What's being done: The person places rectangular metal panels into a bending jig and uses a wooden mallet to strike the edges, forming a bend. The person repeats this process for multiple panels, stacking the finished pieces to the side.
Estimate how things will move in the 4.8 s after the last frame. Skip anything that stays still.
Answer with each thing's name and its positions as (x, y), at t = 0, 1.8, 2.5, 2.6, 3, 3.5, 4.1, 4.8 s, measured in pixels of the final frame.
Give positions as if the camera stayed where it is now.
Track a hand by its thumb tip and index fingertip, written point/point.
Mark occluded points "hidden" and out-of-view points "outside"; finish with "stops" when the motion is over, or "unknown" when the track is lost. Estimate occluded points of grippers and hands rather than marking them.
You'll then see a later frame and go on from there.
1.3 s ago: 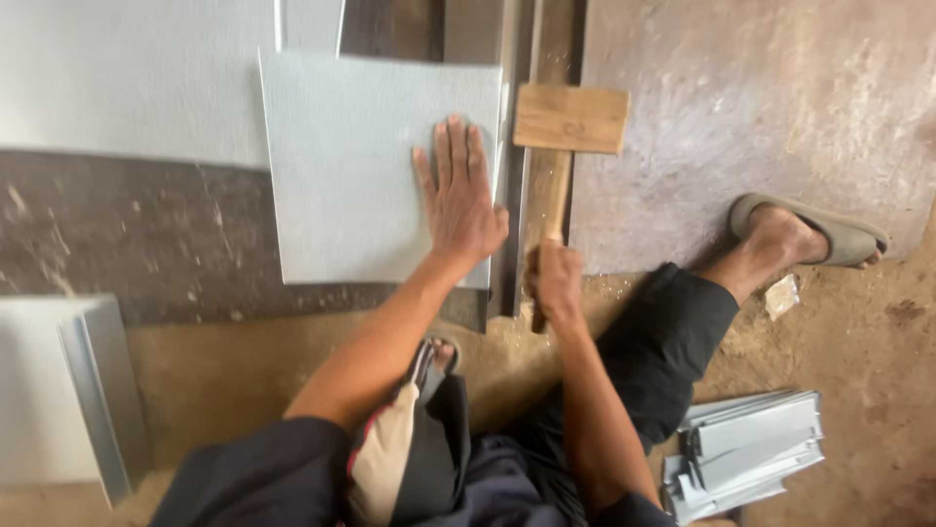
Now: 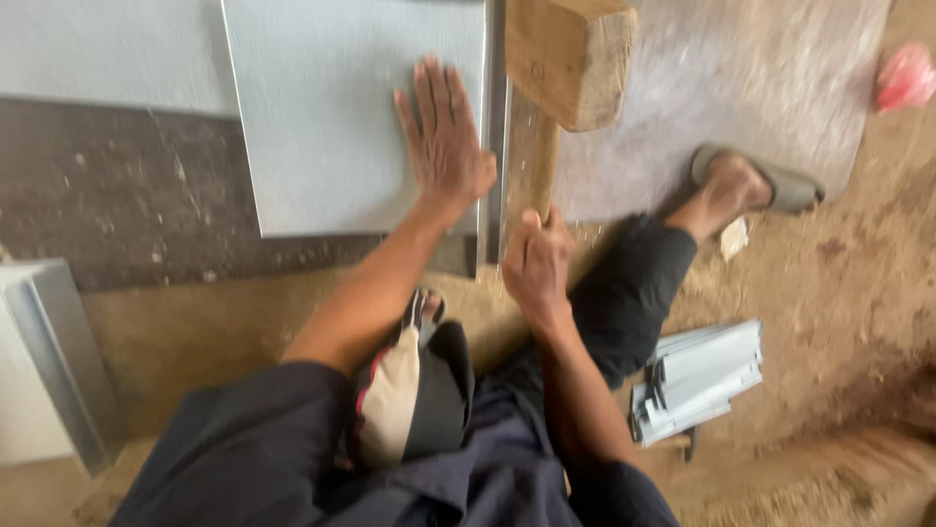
wooden mallet: (556, 114) (506, 173) (558, 209) (560, 206) stops
galvanized metal panel: (363, 110) (463, 246) (478, 186) (490, 196) (547, 254) (621, 242) (588, 229) outside
left hand: (483, 150)/(445, 62) (422, 125)/(423, 85) (405, 218)/(436, 175) (373, 183)/(420, 155) (306, 136)/(262, 82) (393, 171)/(409, 137) (462, 78)/(479, 67) (308, 253)/(274, 217)
right hand: (527, 201)/(522, 219) (477, 315)/(485, 296) (526, 263)/(529, 273) (534, 261)/(543, 275) (532, 242)/(521, 208) (644, 259)/(628, 237) (621, 240)/(611, 253) (443, 257)/(431, 247)

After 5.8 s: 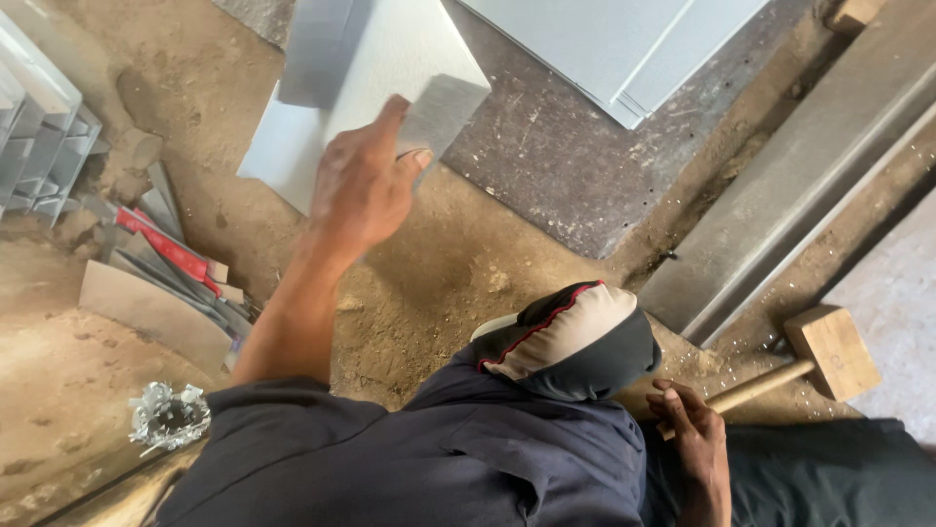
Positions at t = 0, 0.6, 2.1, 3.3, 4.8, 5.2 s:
galvanized metal panel: (380, 81) (336, 151) (348, 156) stops
galvanized metal panel: (578, 37) (578, 37) (765, 42) (754, 179) (779, 132) (785, 151)
left hand: (423, 162)/(405, 116) (367, 176)/(366, 165) (695, 194)/(748, 142) (634, 268)/(638, 280) (863, 248)/(868, 140) (867, 246)/(875, 151)
right hand: (672, 392)/(661, 382) (688, 399)/(672, 391) (715, 258)/(685, 240) (783, 317)/(752, 320) (786, 316)/(762, 314) (804, 314)/(771, 314)

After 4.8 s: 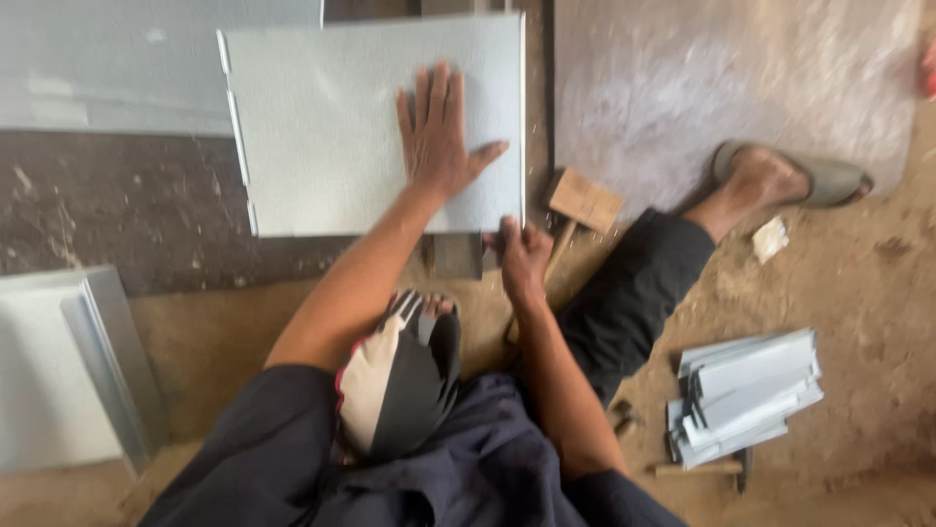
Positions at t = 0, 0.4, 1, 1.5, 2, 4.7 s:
wooden mallet: (572, 225) (572, 225) (572, 225) (572, 225) (572, 225) (592, 212)
left hand: (510, 146)/(455, 71) (512, 142)/(463, 78) (510, 141)/(461, 64) (463, 99)/(460, 63) (461, 107)/(463, 66) (473, 160)/(522, 97)
right hand: (511, 219)/(500, 225) (514, 215)/(500, 226) (521, 194)/(535, 180) (501, 106)/(501, 72) (487, 122)/(484, 89) (568, 296)/(553, 318)

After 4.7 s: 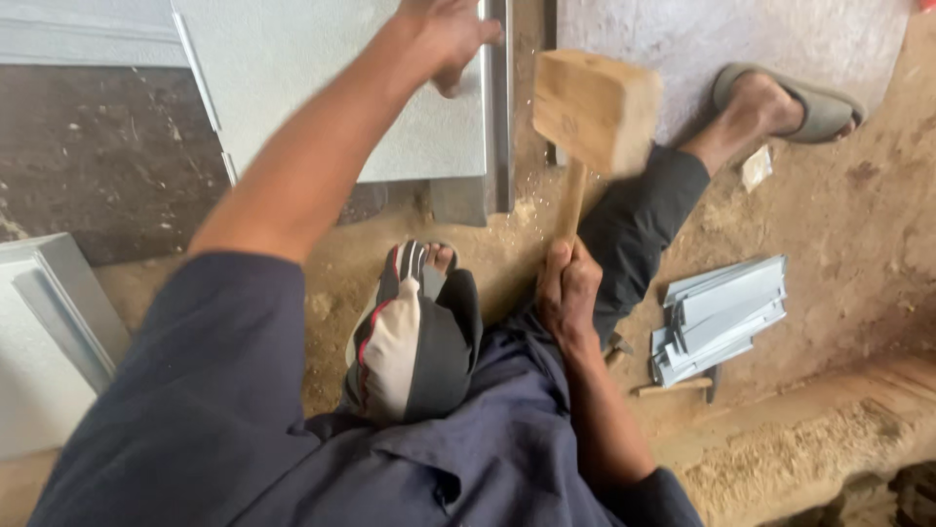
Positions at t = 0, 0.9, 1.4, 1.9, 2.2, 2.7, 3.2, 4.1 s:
wooden mallet: (585, 149) (570, 65) outside outside outside (591, 10) (534, 2) (591, 30)
galvanized metal panel: (336, 66) (336, 64) (335, 54) (332, 38) (331, 38) (330, 44) (335, 42) (355, 44)
left hand: (457, 93)/(508, 19) (497, 129)/(439, 36) (492, 125)/(436, 32) (494, 69)/outside (498, 49)/outside (490, 61)/outside (489, 55)/outside (491, 66)/outside
right hand: (561, 235)/(545, 258) (537, 176)/(538, 197) (547, 123)/(543, 155) (533, 94)/(532, 135) (534, 80)/(535, 117) (579, 107)/(544, 136) (538, 102)/(515, 137) (552, 120)/(524, 149)

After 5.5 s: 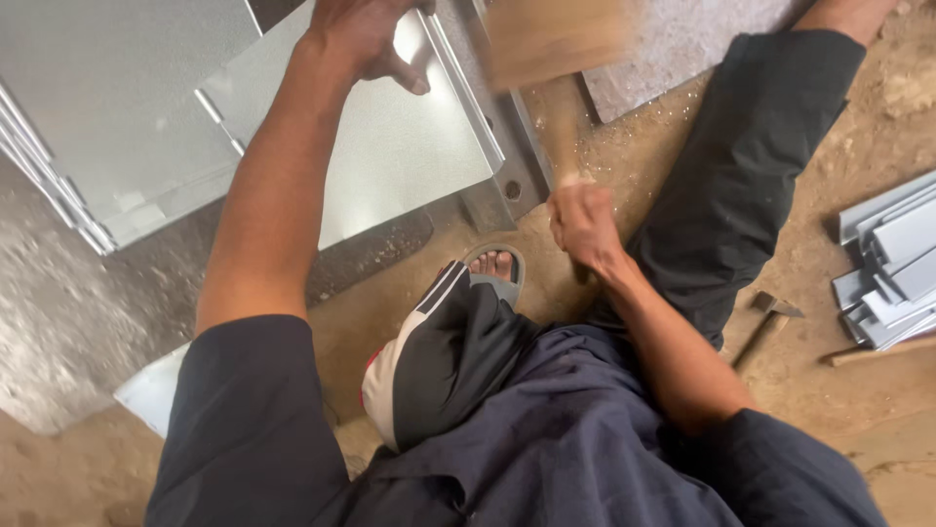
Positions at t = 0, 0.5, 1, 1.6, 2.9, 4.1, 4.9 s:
wooden mallet: (556, 81) (576, 124) (568, 150) (634, 74) stops
galvanized metal panel: (358, 124) (359, 127) (356, 130) (362, 136) (375, 109) (372, 102) (381, 121)
left hand: (426, 84)/(422, 15) (421, 84)/(396, 25) (422, 86)/(394, 36) (361, 148)/(327, 94) (378, 197)/(389, 191) (491, 52)/outside (496, 58)/(411, 11)
right hand: (564, 176)/(558, 213) (576, 216)/(568, 250) (578, 233)/(570, 268) (601, 183)/(615, 200) (520, 141)/(512, 150) (529, 143)/(526, 158) (530, 158)/(527, 169)

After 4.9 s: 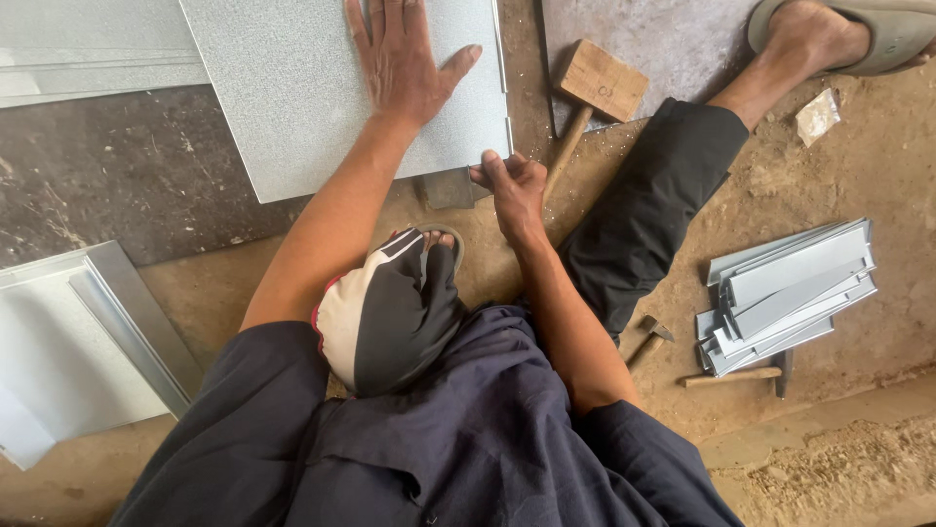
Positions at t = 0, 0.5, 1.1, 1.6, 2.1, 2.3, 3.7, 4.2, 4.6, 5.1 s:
wooden mallet: (588, 110) (588, 110) (588, 110) (588, 110) (589, 106) (596, 105) (531, 184) (517, 143) (563, 145) (554, 77)
galvanized metal panel: (355, 73) (341, 50) (337, 43) (334, 53) (340, 60) (336, 67) hidden (348, 80) (340, 70) (328, 55)
left hand: (481, 53)/outside (455, 41)/outside (416, 30)/outside (416, 20)/outside (389, 71)/(459, 7) (399, 73)/(460, 11) unknown
right hand: (489, 153)/(482, 165) (458, 14)/(454, 9) (469, 30)/outside (490, 62)/(496, 31) (535, 184)/(551, 187) (552, 181)/(551, 191) (540, 278)/(542, 279) (532, 242)/(533, 249) (531, 220)/(534, 225) (539, 213)/(529, 232)

